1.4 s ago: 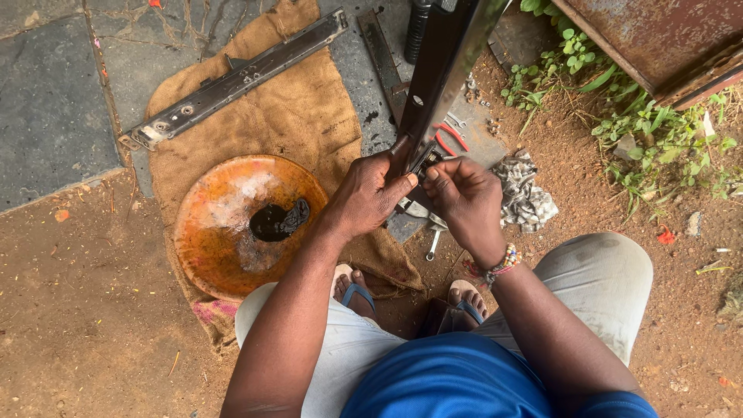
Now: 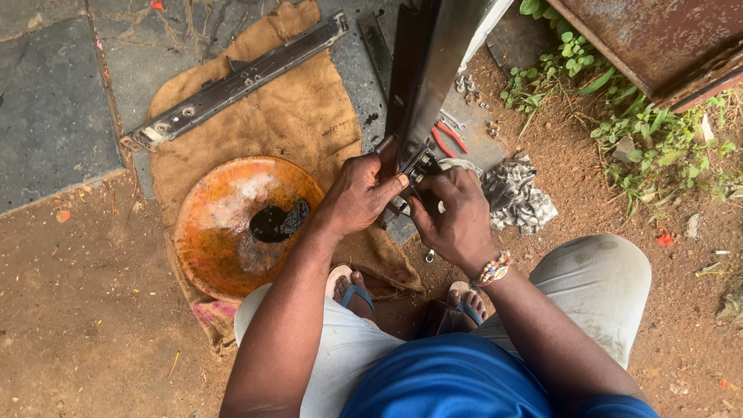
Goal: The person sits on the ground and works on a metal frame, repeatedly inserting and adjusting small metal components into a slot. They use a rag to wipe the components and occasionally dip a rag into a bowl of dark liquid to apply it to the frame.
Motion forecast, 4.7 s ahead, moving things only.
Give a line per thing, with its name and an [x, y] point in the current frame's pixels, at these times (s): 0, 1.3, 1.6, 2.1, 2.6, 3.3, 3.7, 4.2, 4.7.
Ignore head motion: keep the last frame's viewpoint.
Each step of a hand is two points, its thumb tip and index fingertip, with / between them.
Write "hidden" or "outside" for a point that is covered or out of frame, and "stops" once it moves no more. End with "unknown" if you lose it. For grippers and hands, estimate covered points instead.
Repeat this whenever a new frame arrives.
right hand: [415, 203]/[427, 185] [411, 203]/[426, 179] [417, 179]/[428, 188] [421, 182]/[427, 180] [416, 190]/[422, 179] [416, 190]/[419, 177] [415, 193]/[419, 176] stops

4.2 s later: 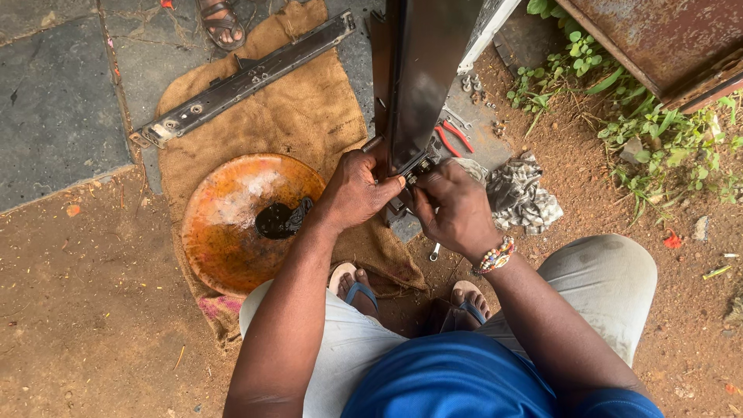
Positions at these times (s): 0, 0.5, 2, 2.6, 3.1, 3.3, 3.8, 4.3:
left hand: [400, 181]/[400, 171] [401, 185]/[398, 174] [406, 186]/[401, 177] [402, 174]/[401, 178] [404, 168]/[404, 172] [405, 167]/[405, 170] [414, 171]/[410, 172] [406, 171]/[408, 159]
right hand: [418, 194]/[421, 181] [417, 196]/[417, 182] [415, 199]/[413, 181] [411, 188]/[421, 184] [407, 177]/[415, 185] [408, 180]/[415, 174] [414, 177]/[416, 177] [408, 177]/[410, 176]

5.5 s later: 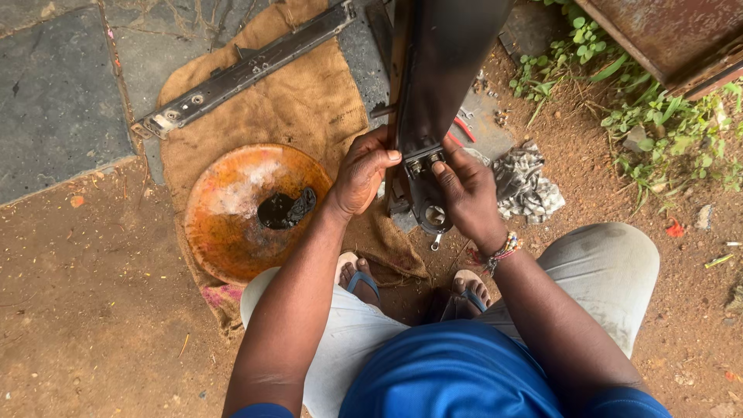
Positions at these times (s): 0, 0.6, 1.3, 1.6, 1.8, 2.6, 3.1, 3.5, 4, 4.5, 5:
long black metal frame with ring bracket: [439, 72] [439, 75] [230, 53] [237, 50] [237, 49] [356, 70] [293, 63] [253, 54] [297, 60] [360, 83] [393, 87]
left hand: [393, 156]/[410, 141] [404, 153]/[419, 132] [315, 136]/[324, 118] [314, 137]/[318, 115] [317, 139]/[322, 116] [365, 136]/[370, 150] [330, 133]/[348, 124] [306, 128]/[324, 110] [332, 129]/[352, 127] [380, 137]/[380, 138] [398, 133]/[397, 132]
right hand: [435, 167]/[440, 139] [441, 179]/[444, 151] [399, 201]/[393, 170] [393, 201]/[391, 174] [394, 203]/[394, 167] [418, 192]/[427, 139] [423, 207]/[429, 161] [427, 211]/[427, 183] [429, 199]/[425, 184] [434, 191]/[426, 178] [438, 189]/[427, 178]

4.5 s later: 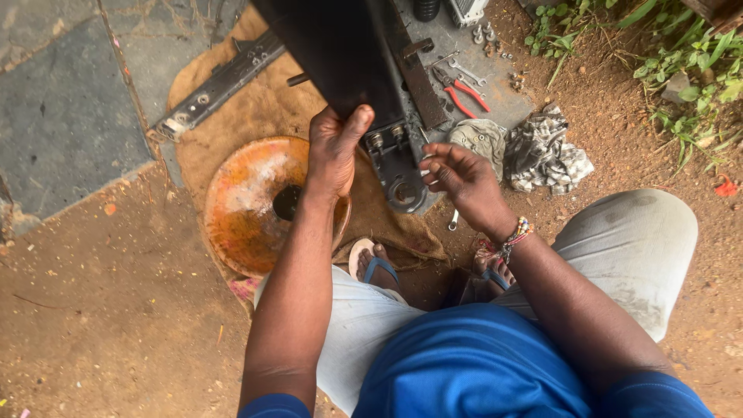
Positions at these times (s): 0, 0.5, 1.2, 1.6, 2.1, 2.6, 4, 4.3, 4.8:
long black metal frame with ring bracket: [339, 56] [377, 56] [381, 53] [391, 55] [393, 58] [395, 57] [408, 58] [401, 60] [398, 64]
left hand: [366, 115]/[368, 116] [385, 109]/[385, 107] [385, 108]/[388, 105] [391, 115]/[395, 115] [392, 116]/[397, 115] [394, 120]/[399, 120] [389, 120]/[406, 106] [386, 119]/[400, 107] [388, 112]/[402, 106]
right hand: [433, 167]/[424, 154] [436, 166]/[425, 154] [422, 175]/[417, 164] [408, 148]/[414, 126] [400, 148]/[407, 135] [403, 150]/[406, 132] [414, 151]/[415, 140] [409, 152]/[421, 145] [409, 149]/[416, 134]

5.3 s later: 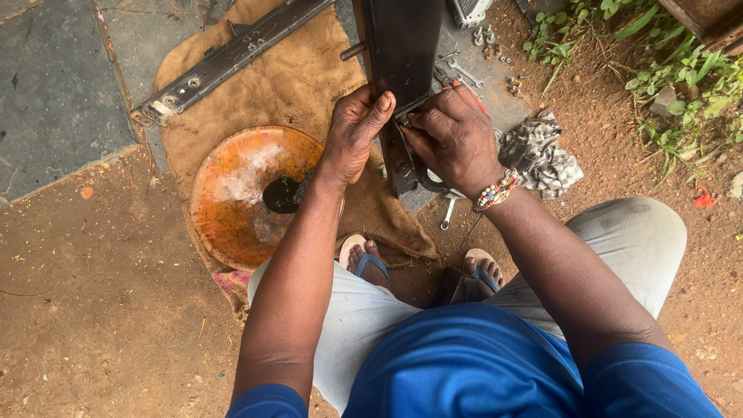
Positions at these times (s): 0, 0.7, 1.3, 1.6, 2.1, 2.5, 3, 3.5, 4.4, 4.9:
long black metal frame with ring bracket: [401, 51] [413, 45] [413, 48] [409, 46] [409, 47] [399, 47] [399, 49] [378, 43] [340, 51] [290, 15]
left hand: [388, 100]/[403, 92] [399, 101]/[411, 101] [400, 105]/[411, 110] [394, 99]/[408, 98] [392, 101]/[407, 93] [385, 101]/[401, 94] [385, 102]/[401, 95] [373, 98]/[378, 112] [371, 95]/[371, 100] [374, 93]/[365, 79]
right hand: [407, 137]/[417, 122] [415, 135]/[426, 125] [409, 124]/[418, 132] [426, 126]/[435, 115] [424, 120]/[440, 113] [417, 133]/[424, 112] [404, 133]/[413, 117] [422, 141]/[427, 122] [501, 114]/[498, 109] [480, 142]/[481, 139]

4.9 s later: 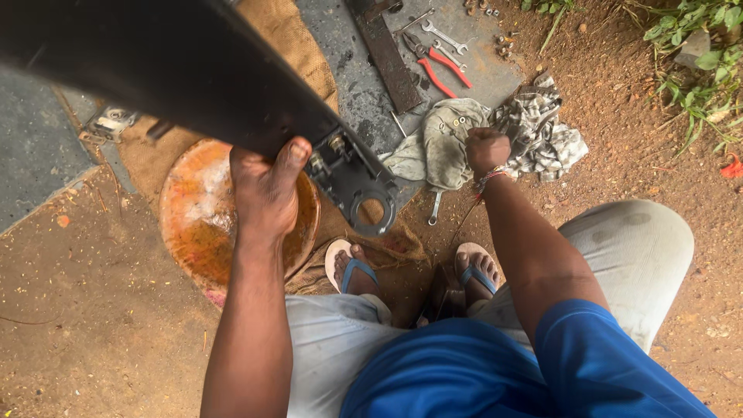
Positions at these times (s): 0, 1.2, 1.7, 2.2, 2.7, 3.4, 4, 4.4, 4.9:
long black metal frame with ring bracket: [174, 67] [208, 108] [220, 40] [294, 60] [313, 68] [313, 70] [327, 69] [333, 63] [336, 63]
small silver nut: hidden hidden hidden hidden [496, 89] [507, 94] [435, 117] [395, 123] [341, 132]
left hand: [303, 146]/[295, 124] [329, 172]/[307, 148] [325, 123]/[318, 119] [321, 100]/[323, 93] [320, 93]/[331, 83] [322, 100]/[333, 93] [337, 105]/[344, 103] [341, 106]/[346, 98] [343, 108]/[346, 102]
right hand: [471, 136]/[472, 132] [474, 114]/[481, 111] [494, 110]/[497, 102] [502, 104]/[502, 97] [502, 88]/[503, 79] [522, 91]/[522, 87] [448, 107]/[448, 104] [377, 146]/[376, 149] [346, 154]/[347, 150]

